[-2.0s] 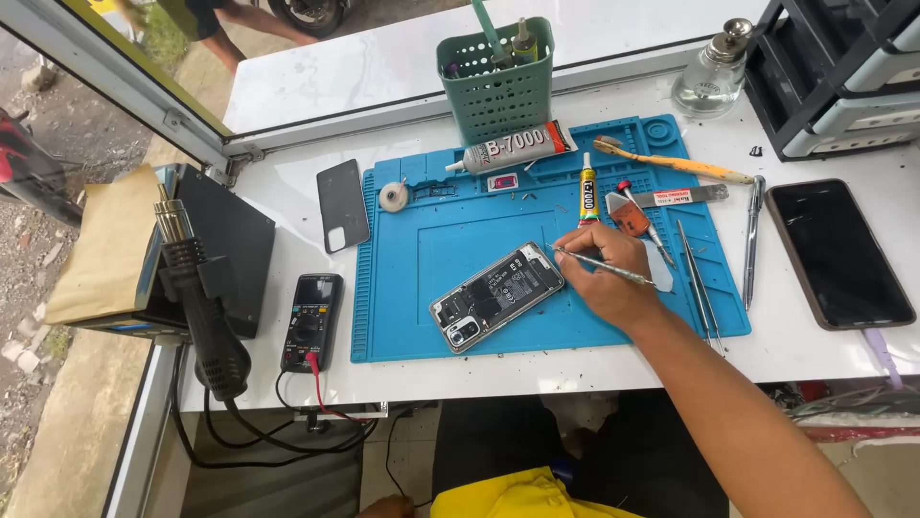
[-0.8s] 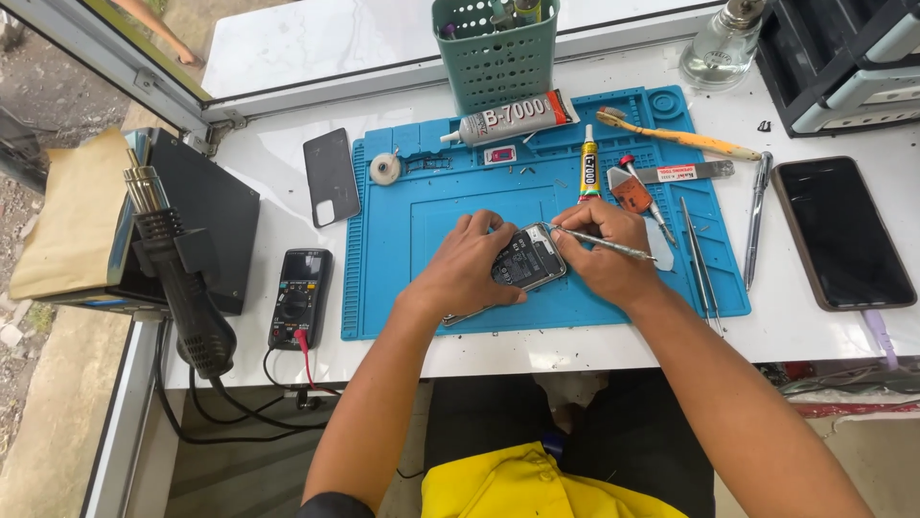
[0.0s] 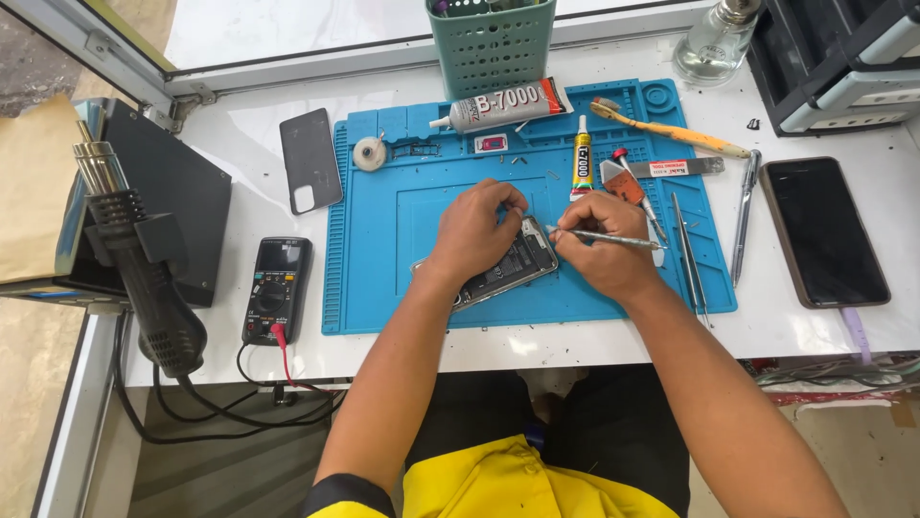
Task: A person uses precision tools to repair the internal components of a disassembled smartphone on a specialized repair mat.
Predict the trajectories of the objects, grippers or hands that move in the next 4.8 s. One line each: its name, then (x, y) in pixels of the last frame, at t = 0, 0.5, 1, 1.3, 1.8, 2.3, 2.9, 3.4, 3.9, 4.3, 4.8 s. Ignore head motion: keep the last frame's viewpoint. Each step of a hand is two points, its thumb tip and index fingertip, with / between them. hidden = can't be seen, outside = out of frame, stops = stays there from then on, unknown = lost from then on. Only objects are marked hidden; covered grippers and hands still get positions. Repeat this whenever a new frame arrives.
thin metal pry tool: (607, 237) (595, 251) (592, 237) (596, 242) (589, 243) (593, 249) (600, 243) (589, 255) (598, 239) (592, 252) (595, 237)

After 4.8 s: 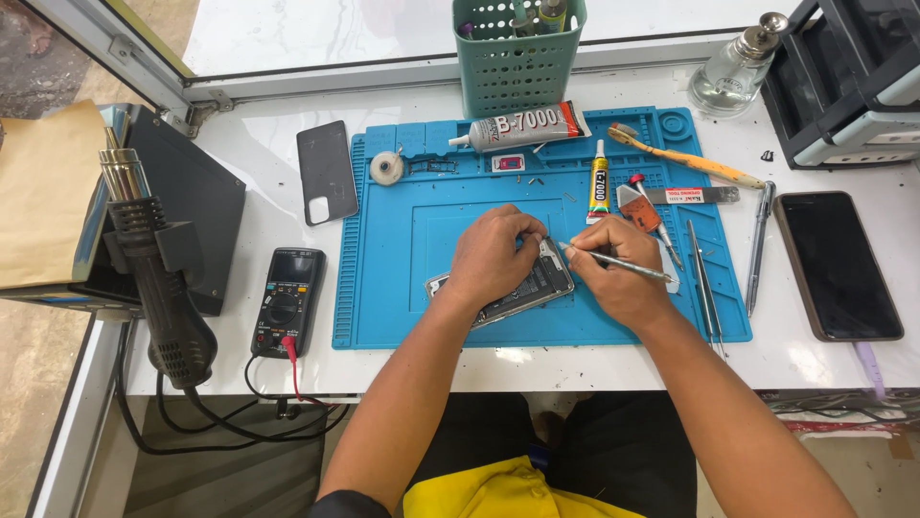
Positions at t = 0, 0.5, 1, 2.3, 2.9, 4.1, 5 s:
left hand: (532, 236)/(541, 235) (529, 232)/(542, 228) (536, 236)/(549, 230) (529, 210)/(529, 226) (533, 213)/(533, 223) stops

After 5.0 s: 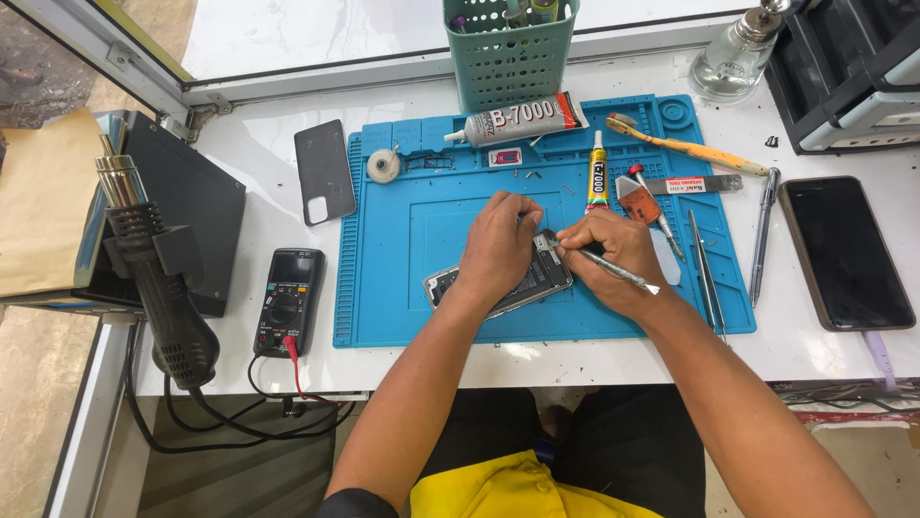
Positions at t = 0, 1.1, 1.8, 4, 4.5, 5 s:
thin metal pry tool: (605, 265) (602, 252) (625, 242) (658, 234) (663, 228) (663, 238)
right hand: (561, 241)/(563, 247) (556, 241)/(563, 242) (567, 229)/(577, 231) (605, 209)/(608, 229) (611, 207)/(615, 232) (606, 213)/(609, 234)

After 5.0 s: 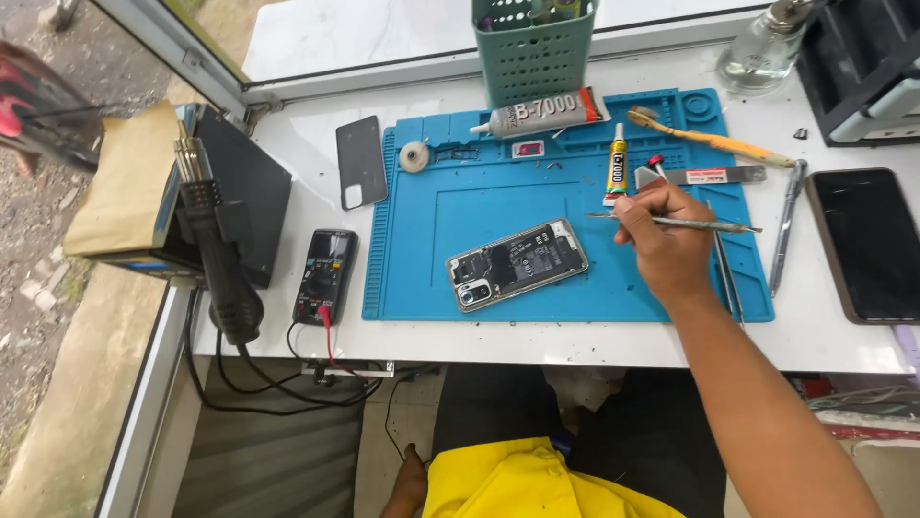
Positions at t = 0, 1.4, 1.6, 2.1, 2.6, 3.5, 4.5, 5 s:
disassembled smartphone: (516, 265) (516, 265) (516, 265) (525, 269) (526, 267) (528, 261) (547, 268) (546, 269)
thin metal pry tool: (676, 222) (649, 248) (660, 245) (754, 240) (707, 173) (615, 226) stops
red-capped precision screwdriver: (664, 176) (664, 176) (664, 176) (664, 176) (664, 176) (664, 176) (671, 183) (689, 172)
left hand: (442, 470)/(409, 445) (417, 365)/(431, 359) (435, 308)/(449, 300) (556, 290)/(536, 224) (556, 292)/(542, 229) (559, 294)/(550, 228) (578, 301)/(581, 236) (591, 289)/(584, 235)
right hand: (621, 197)/(623, 218) (619, 202)/(625, 223) (618, 202)/(627, 222) (728, 187)/(699, 213) (681, 201)/(671, 195) (610, 231)/(602, 220) (691, 217)/(689, 199) (688, 192)/(697, 202)

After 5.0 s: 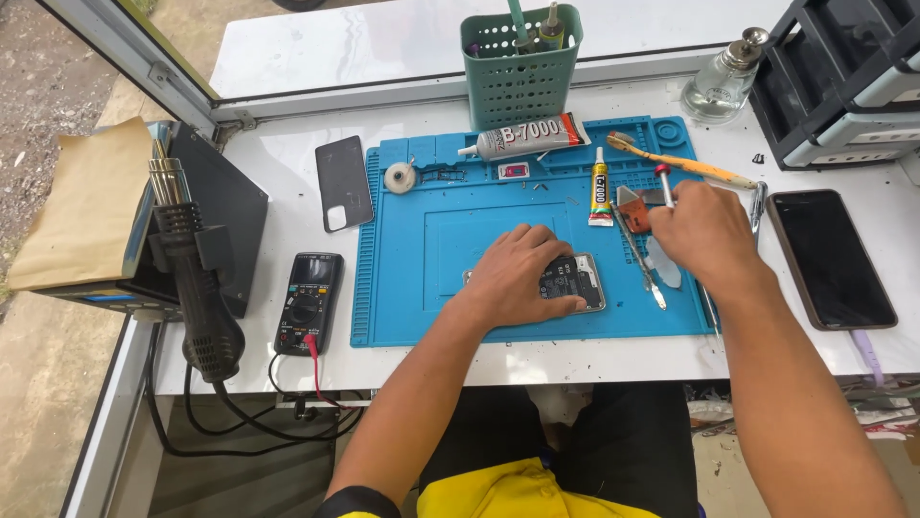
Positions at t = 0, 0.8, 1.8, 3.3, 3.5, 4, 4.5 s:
red-capped precision screwdriver: (668, 194) (648, 227) (647, 286) (630, 289) (632, 289) (632, 291) (624, 296)
left hand: (583, 307)/(571, 254) (573, 277)/(569, 255) (567, 272)/(564, 257) stops
right hand: (666, 213)/(674, 222) (638, 222)/(659, 186) (652, 287)/(641, 293) (628, 291)/(631, 299) (622, 293)/(633, 306) (625, 291)/(633, 300) (616, 280)/(632, 297)

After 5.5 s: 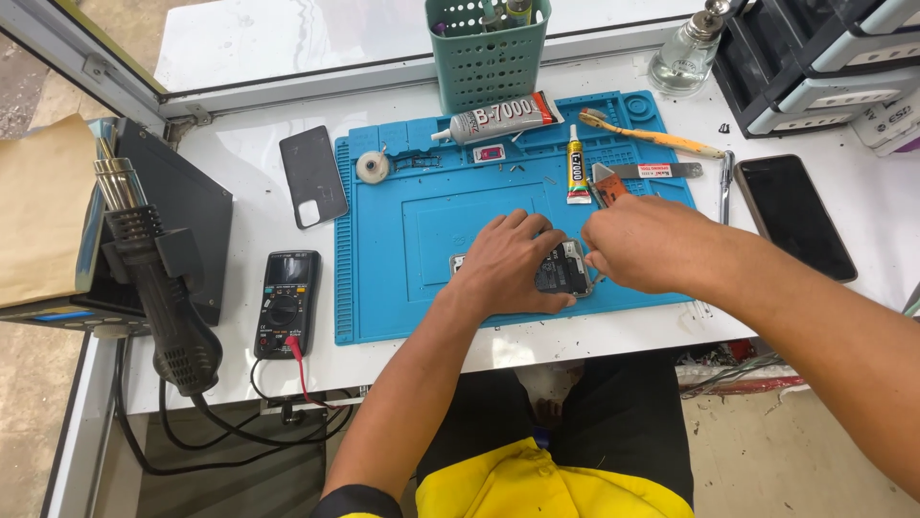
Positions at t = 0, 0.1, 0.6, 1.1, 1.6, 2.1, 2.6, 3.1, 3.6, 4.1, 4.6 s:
left hand: (566, 300)/(563, 239) (566, 300)/(563, 240) (577, 298)/(575, 256) (577, 297)/(571, 281) (584, 291)/(580, 283) (586, 287)/(585, 281) (587, 286)/(575, 285) stops
right hand: (601, 254)/(614, 267) (603, 258)/(611, 270) (600, 256)/(619, 265) (605, 271)/(589, 257) (599, 263)/(602, 264) (609, 252)/(626, 264) (597, 265)/(588, 252) (587, 253)/(595, 246) (593, 253)/(608, 254) (592, 252)/(601, 248) (605, 253)/(616, 266)

